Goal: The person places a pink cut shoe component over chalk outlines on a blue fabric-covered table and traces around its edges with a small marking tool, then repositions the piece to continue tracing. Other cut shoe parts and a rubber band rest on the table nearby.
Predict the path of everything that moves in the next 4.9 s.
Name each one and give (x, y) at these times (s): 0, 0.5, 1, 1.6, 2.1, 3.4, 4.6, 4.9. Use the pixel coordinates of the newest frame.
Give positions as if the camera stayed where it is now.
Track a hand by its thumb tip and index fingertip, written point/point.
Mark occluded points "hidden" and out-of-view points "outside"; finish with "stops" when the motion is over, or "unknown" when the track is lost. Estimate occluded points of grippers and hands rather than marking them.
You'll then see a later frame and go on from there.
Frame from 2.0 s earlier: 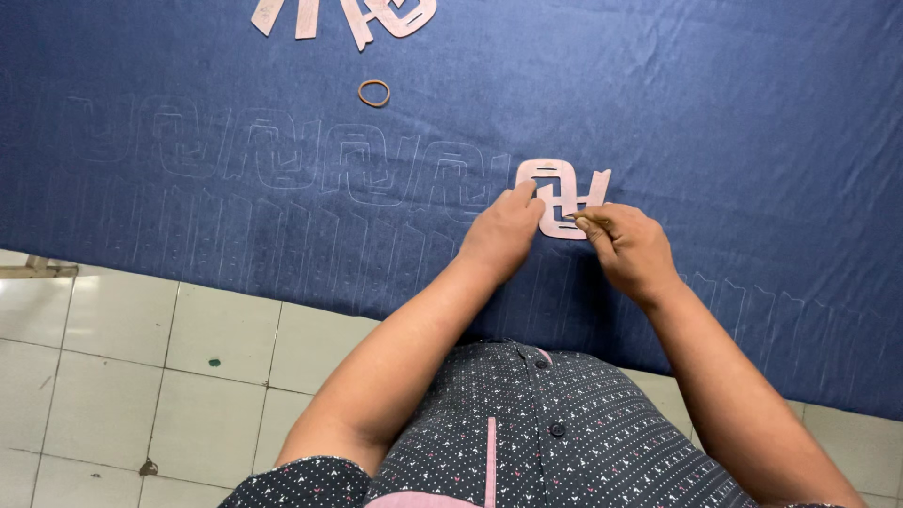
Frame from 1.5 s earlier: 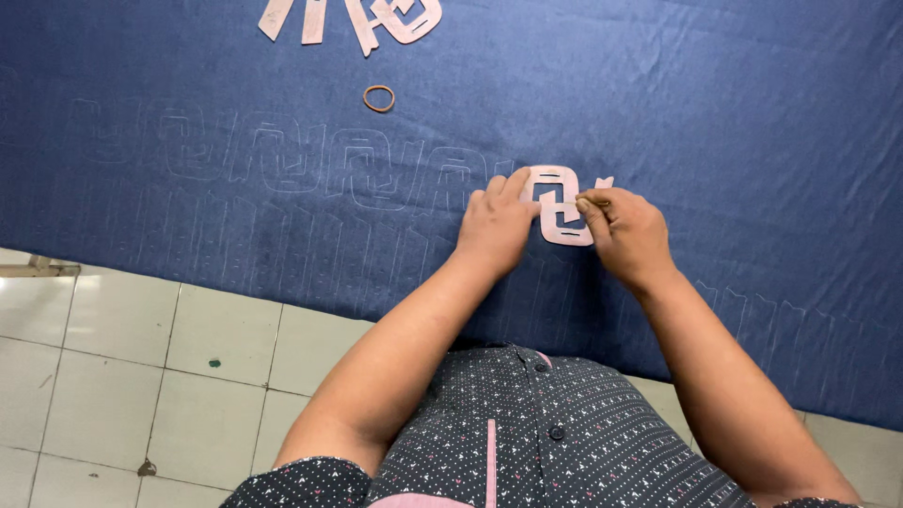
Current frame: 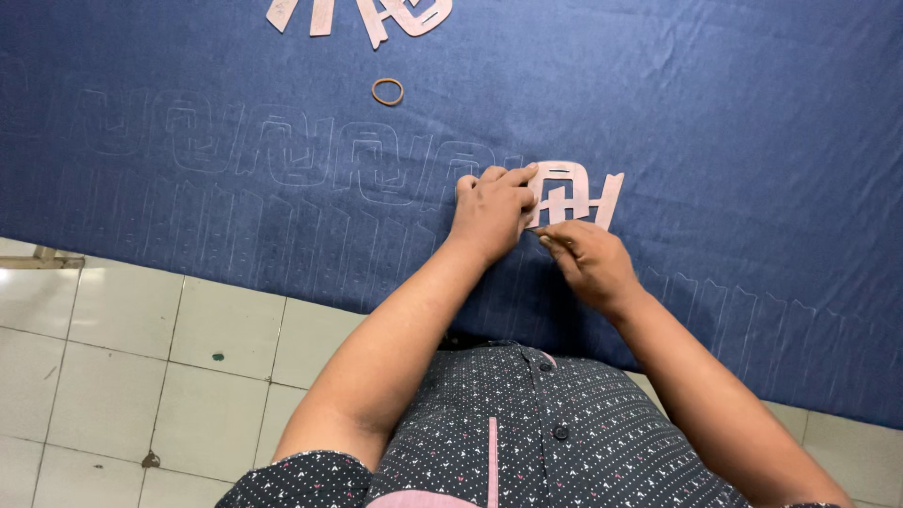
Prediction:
small marking tool: (540, 231) (570, 196) (572, 190) (588, 203) (603, 222) (648, 174) (569, 207) (588, 224)
left hand: (527, 216)/(529, 209) (525, 213)/(529, 207) (527, 215)/(535, 196) (548, 225)/(549, 209) (558, 230)/(553, 208) (560, 218)/(576, 197) (533, 209)/(547, 191) (543, 220)/(545, 201)
right hand: (546, 244)/(544, 236) (563, 202)/(564, 197) (565, 190)/(569, 187) (583, 205)/(586, 200) (599, 223)/(604, 220) (642, 170)/(646, 167) (563, 211)/(565, 205) (589, 227)/(593, 224)

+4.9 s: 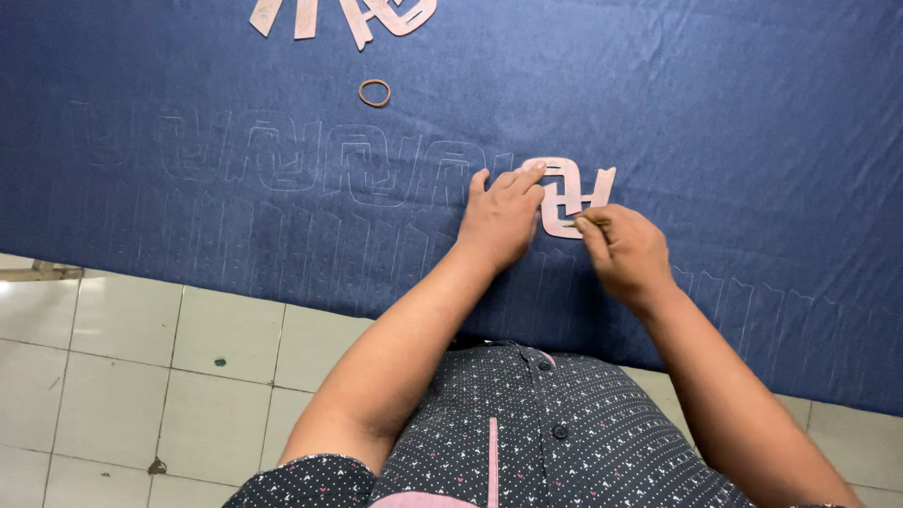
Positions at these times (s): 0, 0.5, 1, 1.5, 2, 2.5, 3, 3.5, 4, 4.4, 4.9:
pink cut shoe component: (563, 199) (563, 199) (557, 198) (552, 198) (662, 200) (654, 210) stops
small marking tool: (580, 220) (610, 226) (579, 166) (557, 156) (735, 200) hidden hidden hidden hidden hidden hidden
left hand: (535, 216)/(537, 198) (548, 228)/(540, 199) (547, 228)/(541, 199) (548, 227)/(540, 190) (541, 226)/(533, 187) (609, 250)/(608, 226) stops
right hand: (581, 222)/(585, 219) (598, 225)/(603, 223) (568, 168)/(566, 164) (560, 164)/(546, 144) (705, 205)/(715, 192) (698, 234)/(692, 241) (703, 229)/(708, 185) stops

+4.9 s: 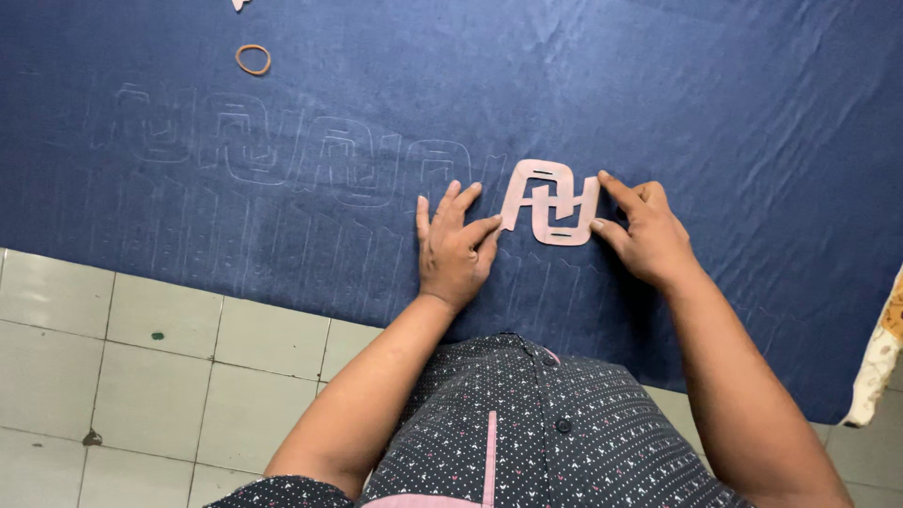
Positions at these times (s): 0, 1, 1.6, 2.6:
left hand: (495, 235)/(498, 221) (494, 233)/(496, 217) (555, 242)/(557, 209) (553, 241)/(559, 200)
right hand: (596, 226)/(605, 175) (594, 225)/(605, 174) (578, 177)/(569, 166) (561, 156)/(560, 160)

